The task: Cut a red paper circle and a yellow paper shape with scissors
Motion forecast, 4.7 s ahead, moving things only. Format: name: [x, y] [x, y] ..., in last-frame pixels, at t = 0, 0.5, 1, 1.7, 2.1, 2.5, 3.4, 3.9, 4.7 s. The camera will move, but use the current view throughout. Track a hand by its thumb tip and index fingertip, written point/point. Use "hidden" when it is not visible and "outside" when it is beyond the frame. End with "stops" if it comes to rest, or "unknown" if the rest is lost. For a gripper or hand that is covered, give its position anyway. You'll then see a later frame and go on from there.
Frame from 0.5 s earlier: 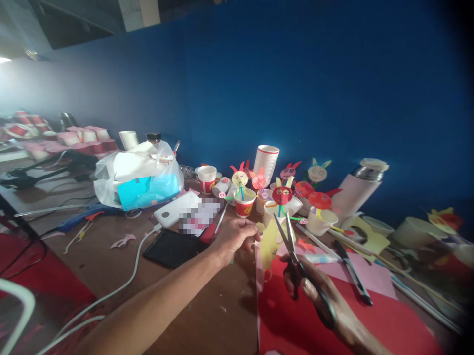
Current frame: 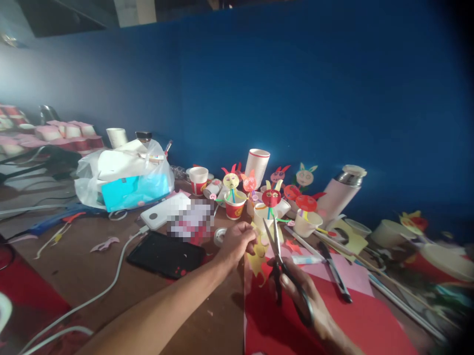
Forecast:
black-handled scissors: [279, 262] [275, 271] stops
yellow paper sheet: [258, 254] [256, 259] [257, 257] [257, 261] [257, 262] [258, 262] [263, 253] [261, 257] [258, 266]
left hand: [258, 232]/[256, 236] [258, 239]/[256, 243] [261, 242]/[258, 247] [264, 244]/[260, 249] [264, 246]/[261, 249] [264, 246]/[261, 250] [260, 241]/[258, 246] [261, 246]/[261, 249] [262, 248]/[261, 250]
right hand: [279, 273]/[270, 268] [275, 286]/[265, 277] [275, 287]/[264, 278] [273, 289]/[265, 278] [272, 288]/[265, 278] [273, 288]/[265, 277] [278, 284]/[264, 273] [277, 285]/[262, 272] [277, 288]/[264, 277]

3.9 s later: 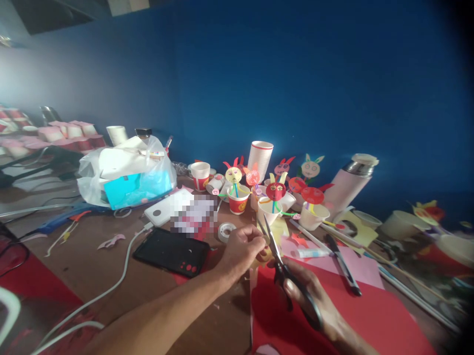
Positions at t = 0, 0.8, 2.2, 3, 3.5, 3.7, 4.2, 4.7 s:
black-handled scissors: [281, 266] [282, 268] [329, 258] [325, 278] [345, 309] [346, 313] [343, 323] [343, 323]
yellow paper sheet: [265, 251] [263, 261] [266, 255] [265, 252] [266, 252] [267, 253] [268, 257] [270, 263]
small yellow paper circle: hidden hidden [259, 231] [254, 224] [259, 230] [260, 231] [268, 234] [272, 243]
left hand: [266, 240]/[265, 244] [266, 243]/[265, 245] [261, 228]/[259, 233] [253, 221]/[254, 232] [262, 226]/[258, 233] [262, 227]/[259, 236] [265, 232]/[265, 241] [272, 239]/[271, 252]
right hand: [282, 280]/[267, 266] [283, 283]/[269, 271] [329, 270]/[322, 261] [333, 294]/[316, 272] [370, 331]/[345, 300] [368, 334]/[341, 303] [338, 276]/[323, 271] [277, 239]/[277, 246]

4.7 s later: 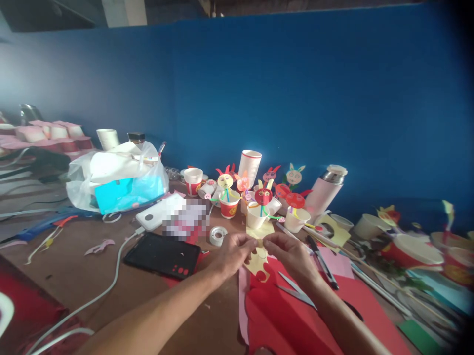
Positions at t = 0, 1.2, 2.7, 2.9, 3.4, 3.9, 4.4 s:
yellow paper sheet: [257, 261] [250, 248] [260, 236] [261, 240] [259, 271] [268, 267] [270, 272]
small yellow paper circle: [259, 243] [238, 290] stops
left hand: [259, 240]/[258, 252] [245, 233]/[247, 240] [255, 237]/[257, 222] [257, 237]/[259, 214] [261, 251]/[271, 244] [257, 249]/[263, 252] [259, 258]/[263, 257]
right hand: [264, 240]/[264, 246] [253, 268]/[247, 276] [274, 240]/[271, 243] [275, 246]/[269, 251] [275, 253]/[265, 255] [274, 241]/[271, 244] [282, 231]/[278, 237]

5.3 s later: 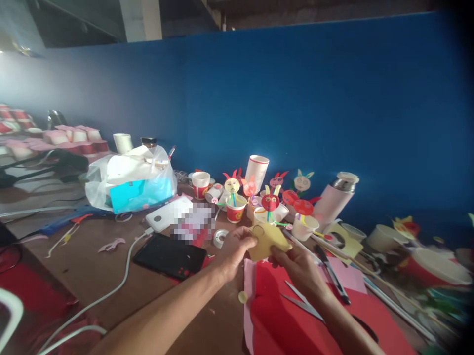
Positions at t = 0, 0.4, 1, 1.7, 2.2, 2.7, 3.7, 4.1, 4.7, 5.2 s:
black-handled scissors: [320, 315] [320, 315] [320, 315] [330, 318] [320, 299] [307, 274] [275, 258] stops
yellow paper sheet: [268, 242] [272, 254] [273, 230] [265, 223] [237, 203] [246, 210] [257, 222] [260, 222] stops
left hand: [258, 239]/[254, 238] [267, 250]/[264, 246] [274, 241]/[271, 239] [266, 235]/[265, 242] [242, 214]/[242, 219] [252, 221]/[248, 226] [259, 234]/[262, 237] [260, 235]/[263, 238] stops
right hand: [274, 245]/[272, 256] [283, 253]/[279, 257] [291, 233]/[285, 229] [362, 349]/[342, 319] unknown

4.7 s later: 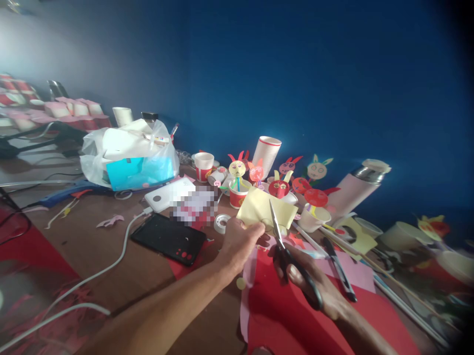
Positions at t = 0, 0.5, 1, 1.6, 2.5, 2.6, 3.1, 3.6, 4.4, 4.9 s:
left hand: [267, 226]/[269, 228] [267, 226]/[268, 228] [267, 226]/[267, 228] [267, 224]/[265, 228] [270, 223]/[259, 223] [269, 223]/[260, 225] [270, 225]/[266, 225] stops

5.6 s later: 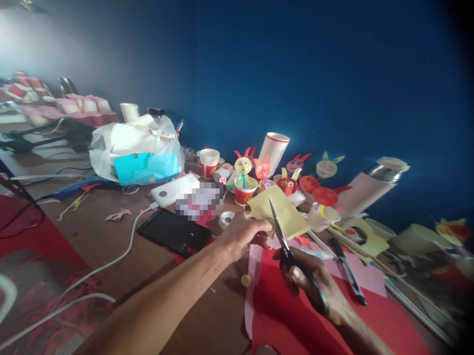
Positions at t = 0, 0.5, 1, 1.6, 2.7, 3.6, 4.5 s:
yellow paper sheet: [279, 213] [279, 215] [280, 217] [280, 219] [283, 216] [281, 221] [279, 224]
right hand: [288, 268]/[279, 266] [287, 267]/[278, 268] [288, 269]/[279, 268] [291, 270]/[293, 279] [285, 265]/[275, 261] [287, 269]/[276, 267] [284, 270]/[278, 269]

